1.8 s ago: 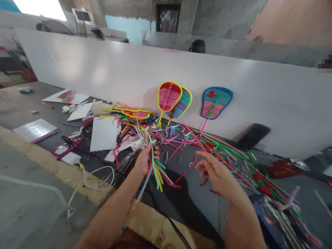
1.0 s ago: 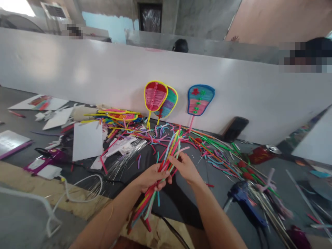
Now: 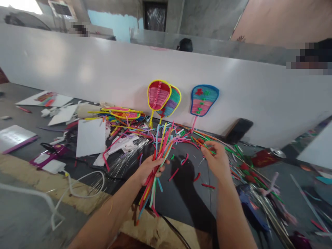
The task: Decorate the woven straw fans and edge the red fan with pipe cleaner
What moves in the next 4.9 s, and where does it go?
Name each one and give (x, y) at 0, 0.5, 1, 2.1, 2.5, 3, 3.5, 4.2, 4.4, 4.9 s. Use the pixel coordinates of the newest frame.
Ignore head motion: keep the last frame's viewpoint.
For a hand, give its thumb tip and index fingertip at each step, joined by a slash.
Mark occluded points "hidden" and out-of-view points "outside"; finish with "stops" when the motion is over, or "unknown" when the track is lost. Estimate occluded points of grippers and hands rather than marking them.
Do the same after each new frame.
bundle of multicolored pipe cleaners: (156, 166) (158, 170) (166, 170) (179, 170) (186, 170) (250, 163) (217, 158) (182, 152) stops
bunch of thin silver wires: (126, 159) (126, 159) (126, 159) (126, 159) (126, 159) (126, 159) (126, 159) (126, 159) (131, 154) (129, 156)
left hand: (165, 158)/(164, 158) (167, 162)/(168, 163) (176, 167)/(174, 172) (187, 165)/(183, 162) (195, 169)/(189, 170) (177, 157)/(179, 158) (125, 151)/(129, 147) (111, 138)/(110, 126) (127, 152)/(127, 144) (125, 168)/(130, 156)
right hand: (201, 147)/(204, 145) (174, 154)/(176, 156) (180, 149)/(181, 157) (195, 149)/(194, 154) (187, 150)/(185, 151) (256, 141)/(250, 150) unknown

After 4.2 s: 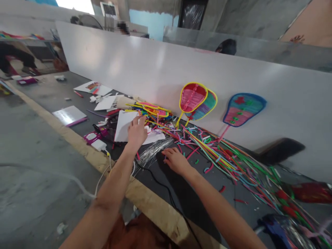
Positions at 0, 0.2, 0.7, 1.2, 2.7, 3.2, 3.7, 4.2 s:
black power cord: (167, 187) (167, 187) (167, 187) (167, 187) (161, 178) (185, 175) (136, 203) (129, 197)
bunch of thin silver wires: (155, 151) (161, 148) (159, 149) (155, 151) (153, 162) stops
left hand: (146, 129)/(146, 118) (157, 145)/(158, 138) (153, 159)/(158, 149) (152, 155)/(151, 150) (137, 162)/(142, 163) (132, 171)/(142, 164) (127, 180)/(134, 178) (130, 186)/(136, 184)
right hand: (165, 159)/(162, 153) (165, 161)/(164, 158) (174, 169)/(171, 164) (172, 172)/(168, 173) (163, 186)/(165, 184) (183, 173)/(180, 168) (143, 218)/(135, 210) (135, 196)/(133, 192)

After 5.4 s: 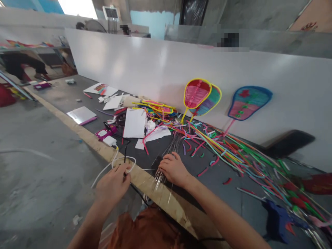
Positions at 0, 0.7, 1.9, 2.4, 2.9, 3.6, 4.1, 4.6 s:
bundle of multicolored pipe cleaners: (220, 150) (220, 150) (220, 150) (220, 150) (220, 150) (220, 150) (216, 143) (234, 140)
black power cord: (127, 176) (136, 184) (171, 178) stops
bunch of thin silver wires: (169, 159) (168, 160) (164, 153) stops
left hand: (127, 172)/(129, 169) (136, 170)/(139, 162) (201, 163)/(201, 156) (224, 168)/(223, 162) unknown
right hand: (160, 169)/(159, 169) (176, 168)/(166, 168) (220, 187)/(212, 181) (194, 186)/(189, 177) (218, 180)/(210, 176) (246, 160)/(244, 152) (213, 147)/(219, 138) (238, 146)/(238, 141)

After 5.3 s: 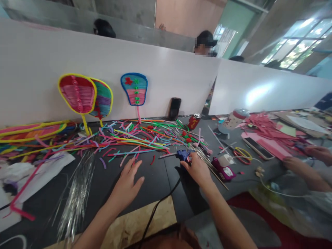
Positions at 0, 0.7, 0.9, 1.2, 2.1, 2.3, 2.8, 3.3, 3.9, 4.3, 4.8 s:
blue hot glue gun: (184, 157) (186, 158) (188, 153) (194, 151) (193, 155) stops
left hand: (140, 176)/(141, 162) (135, 193)/(139, 179) (134, 195)/(138, 181) (132, 195)/(138, 181) (139, 198)/(140, 183) (139, 198)/(140, 183) (137, 198)/(140, 182) (144, 183)/(146, 169) (96, 172)/(90, 157) (83, 172)/(81, 164) (80, 170)/(80, 171)
right hand: (183, 161)/(189, 157) (186, 164)/(188, 159) (190, 158)/(193, 154) (193, 154)/(197, 152) (172, 156)/(169, 154) (170, 155)/(168, 154) (181, 153)/(178, 150) (183, 153)/(180, 150) (180, 154)/(177, 151) stops

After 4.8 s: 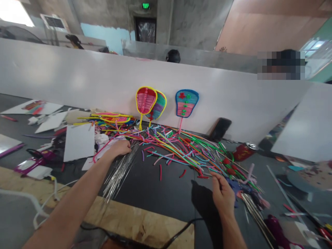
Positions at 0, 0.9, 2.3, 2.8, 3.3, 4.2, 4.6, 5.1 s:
bunch of thin silver wires: (119, 173) (119, 173) (116, 173) (115, 173) (113, 175) (112, 178) (108, 178) (116, 174)
thin silver wire: hidden hidden hidden hidden hidden hidden (135, 169) (146, 158)
left hand: (129, 150)/(129, 151) (129, 151)/(130, 151) (127, 152)/(126, 155) (125, 151)/(127, 152) (127, 157)/(133, 149) (121, 176)/(129, 162) (122, 175)/(128, 163) (125, 173)/(131, 160)
right hand: (214, 177)/(211, 173) (202, 174)/(198, 169) (153, 152)/(150, 153) (137, 159)/(132, 158) (136, 162)/(132, 160) (134, 168)/(133, 168) (135, 168)/(135, 168) (150, 158)/(145, 157)

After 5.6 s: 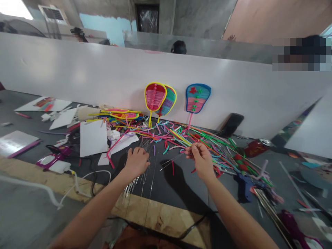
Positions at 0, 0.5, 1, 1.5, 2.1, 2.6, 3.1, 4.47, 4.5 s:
thin silver wire: (177, 156) (182, 165) (147, 153) (144, 162) (150, 162) (144, 166) (170, 161) (191, 179) (191, 178)
thin silver wire: (153, 181) (153, 181) (153, 181) (163, 173) (168, 171) (178, 176) (212, 155) (203, 164) (203, 164)
left hand: (148, 162)/(148, 160) (178, 172)/(180, 174) (150, 156)/(148, 157) (146, 163)/(145, 164) (156, 164)/(154, 165) (149, 168)/(146, 169) (176, 161)/(173, 161) (195, 180)/(194, 181) (195, 180)/(194, 181)
right hand: (193, 146)/(192, 147) (190, 152)/(188, 153) (160, 184)/(152, 183) (155, 189)/(155, 188) (159, 194)/(156, 188) (160, 190)/(160, 190) (209, 152)/(206, 152) (196, 166)/(194, 168) (195, 166)/(194, 169)

